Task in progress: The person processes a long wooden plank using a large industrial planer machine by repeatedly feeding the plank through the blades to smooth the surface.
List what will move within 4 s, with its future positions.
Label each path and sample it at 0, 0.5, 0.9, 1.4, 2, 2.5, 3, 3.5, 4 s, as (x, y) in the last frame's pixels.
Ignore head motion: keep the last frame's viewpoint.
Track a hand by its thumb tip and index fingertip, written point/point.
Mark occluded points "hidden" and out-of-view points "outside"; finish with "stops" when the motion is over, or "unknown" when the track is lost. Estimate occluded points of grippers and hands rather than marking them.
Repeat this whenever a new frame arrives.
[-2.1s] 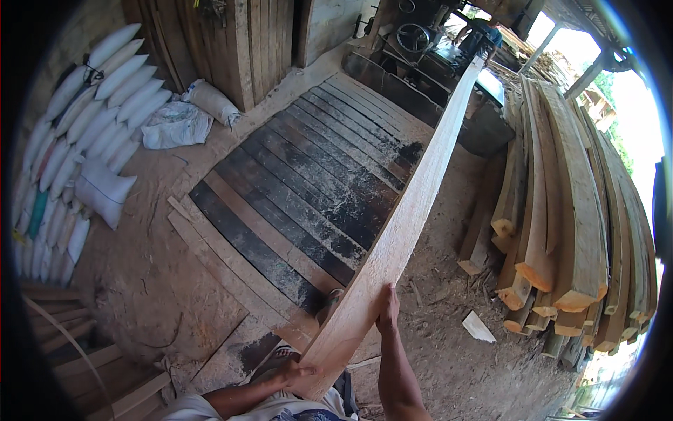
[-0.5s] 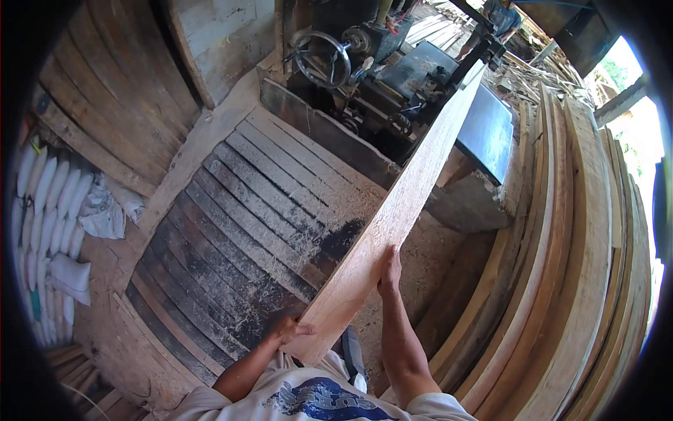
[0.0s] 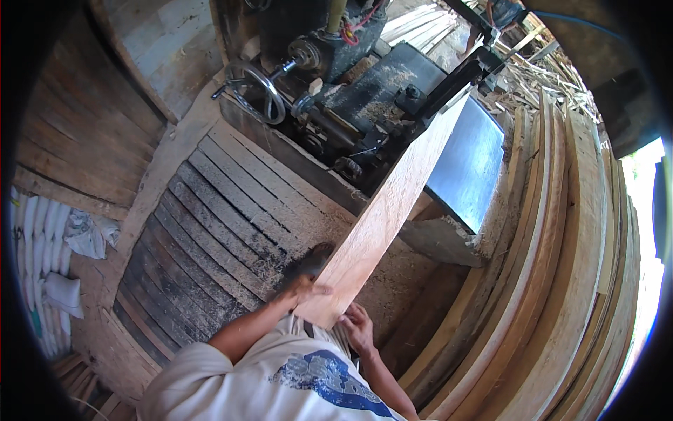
long pale sawn wooden plank: (405, 184) (443, 125) (460, 101) (460, 101) (439, 133) (330, 309) (250, 413) outside outside
left hand: (330, 293)/(324, 287) (380, 184)/(378, 192) (353, 236)/(343, 236) (297, 276)/(284, 271) (226, 345)/(220, 339) (189, 398)/(185, 398) outside outside outside
right hand: (340, 318)/(348, 302) (395, 217)/(403, 207) (418, 187)/(423, 177) (384, 293)/(385, 290) (355, 279)/(379, 276) (252, 405)/(256, 394) outside outside outside

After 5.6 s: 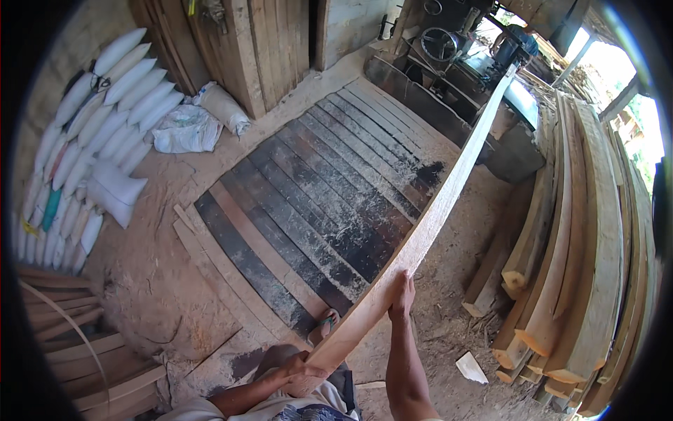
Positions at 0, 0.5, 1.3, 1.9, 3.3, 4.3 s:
long pale sawn wooden plank: (429, 226) (467, 162) (491, 107) (504, 86) (530, 64) hidden
left hand: (324, 375)/(314, 363) (398, 281)/(387, 279) (462, 167)/(450, 171) (493, 114)/(488, 120) (447, 127)/(435, 124) (498, 195)/(487, 190)
right hand: (408, 273)/(402, 266) (454, 193)/(448, 194) (486, 125)/(482, 129) (489, 127)/(489, 127) (469, 214)/(463, 218) (481, 277)/(474, 274)

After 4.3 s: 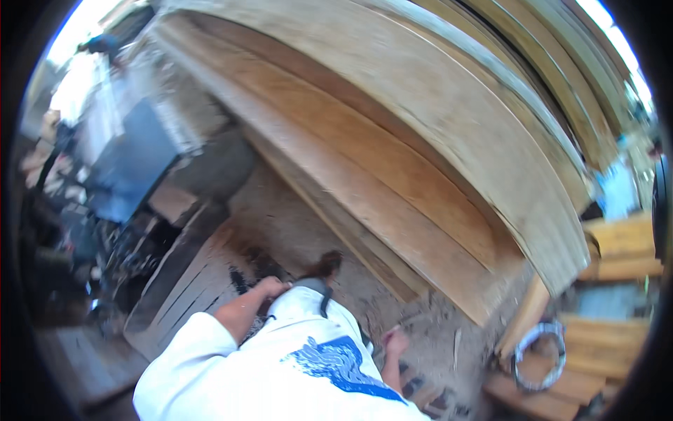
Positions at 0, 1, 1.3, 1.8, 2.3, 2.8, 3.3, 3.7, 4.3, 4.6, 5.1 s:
rough golden-brown wooden slab: (384, 147) (302, 195) (269, 242) (244, 247) (208, 204) (166, 202) (166, 202) (184, 205) (190, 224) (204, 237) (226, 294)
left hand: (290, 285)/(280, 289) (272, 178)/(271, 179) (268, 258)/(267, 254) (260, 281)/(266, 282) (136, 254)/(132, 258) (127, 267)/(129, 268) (132, 262)/(136, 264) (137, 261)/(139, 266) (137, 257)/(140, 259) (141, 260)/(150, 256) (215, 307)/(235, 299)
right hand: (395, 329)/(389, 333) (437, 294)/(440, 291) (417, 317)/(421, 315) (396, 315)/(402, 315) (221, 233)/(239, 228) (173, 254)/(175, 249) (146, 245)/(148, 236) (188, 215)/(206, 213) (214, 254)/(232, 268) (259, 303)/(275, 318) (301, 368)/(305, 379)

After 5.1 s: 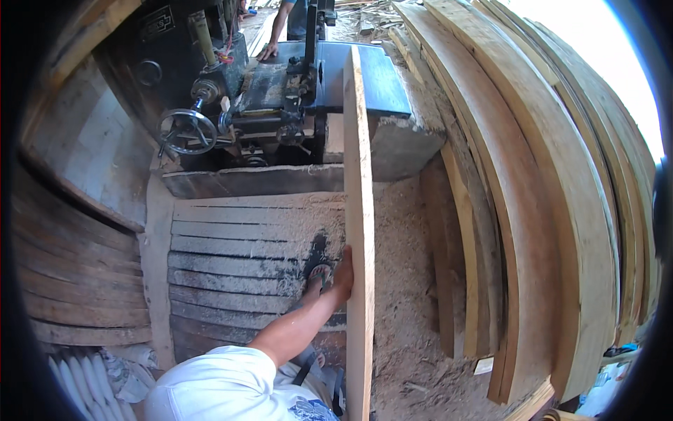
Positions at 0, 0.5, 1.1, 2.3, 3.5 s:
rough golden-brown wooden slab: (361, 247) (325, 272) (325, 248) (315, 191) (310, 176)
left hand: (345, 248)/(358, 258) (314, 278)/(331, 295) (312, 250)/(327, 267) (323, 282)/(323, 284) (301, 223)/(315, 245)
right hand: (366, 360)/(351, 372) (358, 368)/(343, 380) (353, 349)/(339, 363) (328, 288)/(312, 306) (319, 246)/(308, 268)

